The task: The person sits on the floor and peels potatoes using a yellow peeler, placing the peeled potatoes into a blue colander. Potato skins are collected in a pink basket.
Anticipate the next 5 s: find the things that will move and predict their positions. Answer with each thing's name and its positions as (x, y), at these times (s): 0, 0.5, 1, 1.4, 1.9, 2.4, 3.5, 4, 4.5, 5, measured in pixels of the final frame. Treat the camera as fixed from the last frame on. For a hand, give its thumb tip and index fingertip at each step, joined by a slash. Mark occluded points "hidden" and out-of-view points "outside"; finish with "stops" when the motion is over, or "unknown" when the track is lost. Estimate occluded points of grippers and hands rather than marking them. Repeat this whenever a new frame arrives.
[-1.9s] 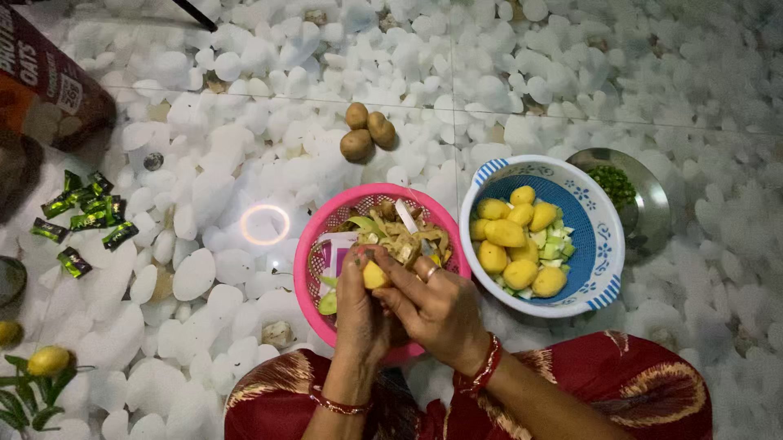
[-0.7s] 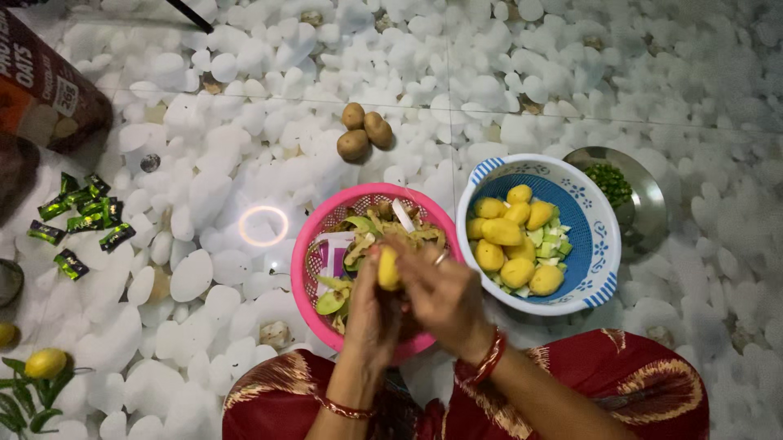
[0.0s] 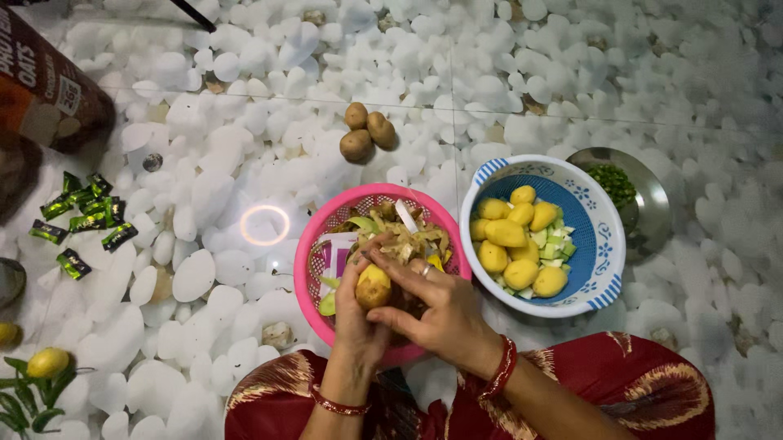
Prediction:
small peeled potato: (373, 287) (378, 262) (377, 278) (376, 276) (374, 274) (378, 262) (379, 271) (379, 271) (374, 277) (374, 282)
left hand: (360, 258)/(385, 240) (353, 249)/(378, 229) (358, 254)/(381, 247) (369, 263)/(380, 242) (356, 253)/(381, 244) (351, 246)/(371, 232) (357, 250)/(380, 247) (358, 248)/(378, 240) (355, 248)/(376, 231) (355, 251)/(378, 243)
right hand: (371, 317)/(375, 251) (384, 291)/(376, 252) (382, 316)/(350, 297) (374, 313)/(354, 288) (373, 306)/(361, 268) (381, 284)/(393, 232) (382, 308)/(353, 280) (383, 303)/(353, 274) (373, 304)/(375, 243) (375, 304)/(363, 255)

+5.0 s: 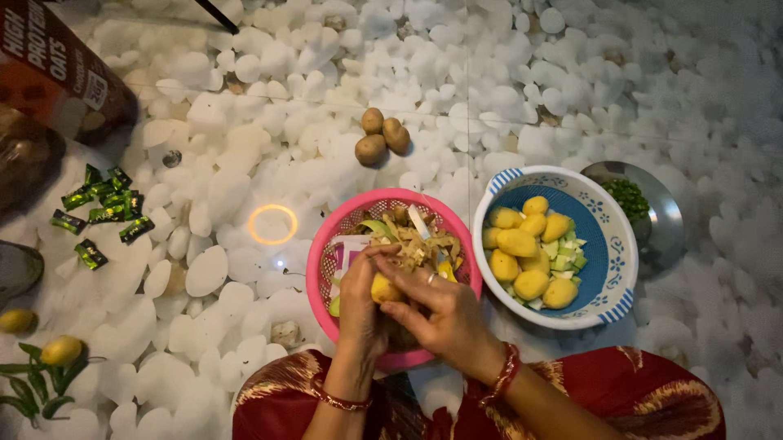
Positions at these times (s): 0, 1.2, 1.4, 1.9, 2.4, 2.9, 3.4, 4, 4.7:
small peeled potato: (385, 288) (381, 292) (384, 300) (385, 285) (372, 283) (494, 269) (578, 271) stops
large potato: (371, 149) (371, 149) (371, 149) (371, 149) (371, 149) (371, 149) (371, 149) (374, 150) (321, 178)
yellow peeler: hidden hidden hidden (485, 314) (476, 327) (467, 339) (461, 348) (450, 349) (462, 333)
left hand: (368, 257)/(391, 249) (373, 253)/(388, 252) (379, 254)/(397, 256) (379, 254)/(397, 251) (359, 256)/(376, 244) (497, 247)/(491, 240) (394, 263)/(394, 225) (385, 147)/(367, 130) (303, 160)/(320, 165)
right hand: (389, 309)/(380, 260) (386, 323)/(378, 264) (385, 327)/(374, 268) (387, 327)/(363, 298) (394, 303)/(380, 268) (365, 319)/(359, 274) (381, 338)/(367, 323) (378, 345)/(371, 332) (389, 325)/(349, 292)

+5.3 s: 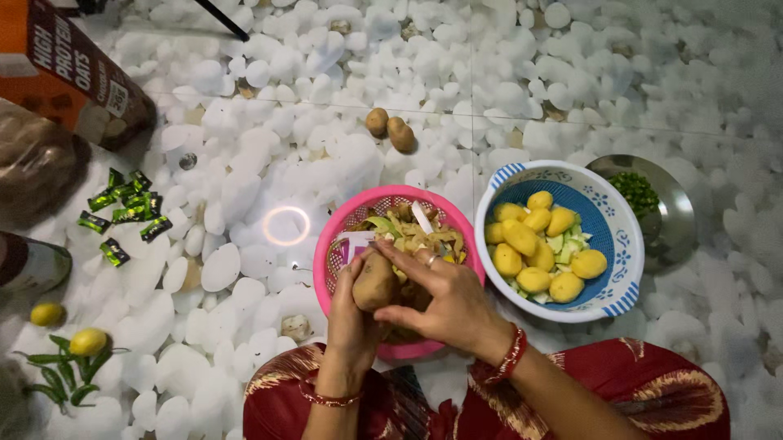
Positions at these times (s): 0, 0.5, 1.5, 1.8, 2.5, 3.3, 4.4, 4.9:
large potato: (373, 282) (390, 280) (385, 276) (386, 271) (391, 270) (384, 277) stops
left hand: (350, 261)/(385, 247) (365, 261)/(399, 245) (356, 257)/(398, 242) (364, 261)/(397, 246) (358, 256)/(409, 249) (357, 263)/(389, 248) (365, 260)/(398, 249) (371, 260)/(404, 250)
right hand: (377, 323)/(378, 237) (384, 320)/(391, 233) (381, 316)/(387, 226) (385, 309)/(375, 264) (392, 319)/(371, 294) (386, 307)/(393, 244) stops

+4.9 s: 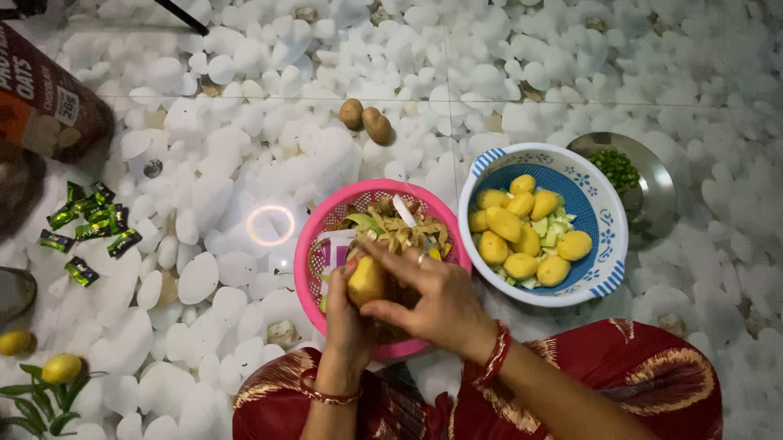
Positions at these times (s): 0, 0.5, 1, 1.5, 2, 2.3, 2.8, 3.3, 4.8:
left hand: (348, 263)/(381, 249) (340, 259)/(378, 246) (333, 257)/(382, 250) (335, 264)/(371, 246) (336, 264)/(366, 248) (331, 264)/(366, 248) (334, 262)/(371, 246) (337, 254)/(371, 248) (344, 255)/(367, 240)
right hand: (368, 315)/(367, 243) (370, 306)/(338, 285) (373, 318)/(346, 297) (362, 317)/(358, 256) (365, 313)/(357, 264) (365, 304)/(342, 280) (361, 312)/(337, 287) (366, 307)/(339, 283) (379, 300)/(344, 285)

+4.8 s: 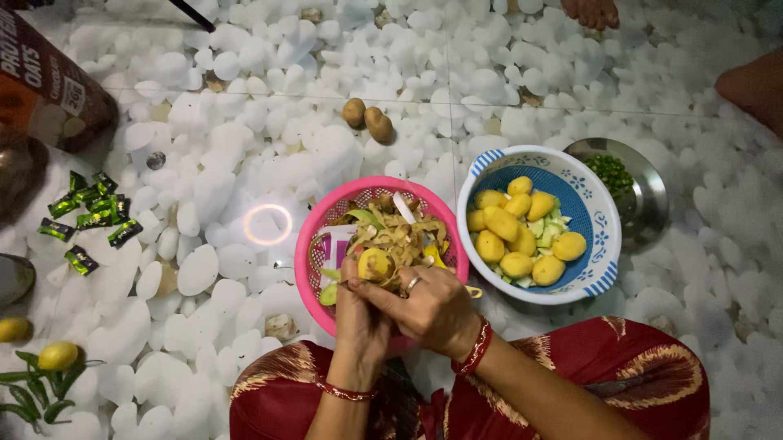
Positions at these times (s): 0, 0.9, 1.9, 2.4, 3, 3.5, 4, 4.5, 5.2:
large potato: (376, 266) (373, 275) (370, 266) (380, 285) (373, 290) (382, 294) (376, 319) (376, 326) (422, 421)
yellow peeler: (472, 292) hidden (477, 303) hidden hidden hidden hidden hidden (429, 319)
left hand: (351, 253)/(375, 239) (356, 251)/(380, 248) (346, 259)/(360, 265) (350, 256)/(391, 255) (345, 275)/(373, 258) (343, 268)/(371, 286) (350, 286)/(380, 297) (354, 292)/(380, 294) (442, 386)/(437, 355)
right hand: (386, 297)/(352, 280) (372, 299)/(375, 239) (377, 297)/(352, 274) (388, 332)/(394, 246) (382, 332)/(372, 297) (395, 333)/(364, 302) (379, 355)/(378, 283) (413, 307)/(404, 251) (424, 275)/(411, 242)

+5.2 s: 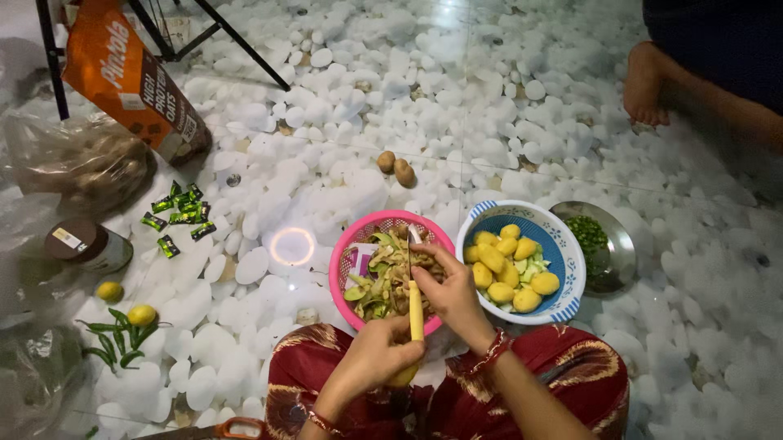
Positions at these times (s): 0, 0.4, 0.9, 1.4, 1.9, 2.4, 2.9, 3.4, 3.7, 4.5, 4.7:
large potato: (401, 373) (391, 387) (377, 383) (383, 394) hidden hidden hidden hidden (373, 350) (390, 346) (400, 347)
yellow peeler: (415, 299) (401, 310) (379, 305) (392, 316) (391, 314) (371, 303) (396, 312) (364, 295) (352, 270) (384, 274) (406, 255)
left hand: (418, 346)/(419, 332) (407, 359)/(405, 355) (392, 350)/(394, 346) (399, 364)/(398, 353) (398, 360)/(392, 347) (383, 343)/(373, 335) (394, 360)/(383, 355) (373, 335)/(366, 327) (378, 313)/(384, 302) (396, 306)/(394, 300) (407, 303)/(408, 307)
right hand: (414, 267)/(409, 245) (419, 245)/(419, 238) (414, 251)/(405, 232) (389, 276)/(389, 259) (393, 274)/(393, 275) (403, 260)/(404, 261) (409, 290)/(407, 286) (401, 311)/(398, 299) (399, 334)/(398, 318) (394, 283)/(393, 250) (400, 269)/(400, 246)

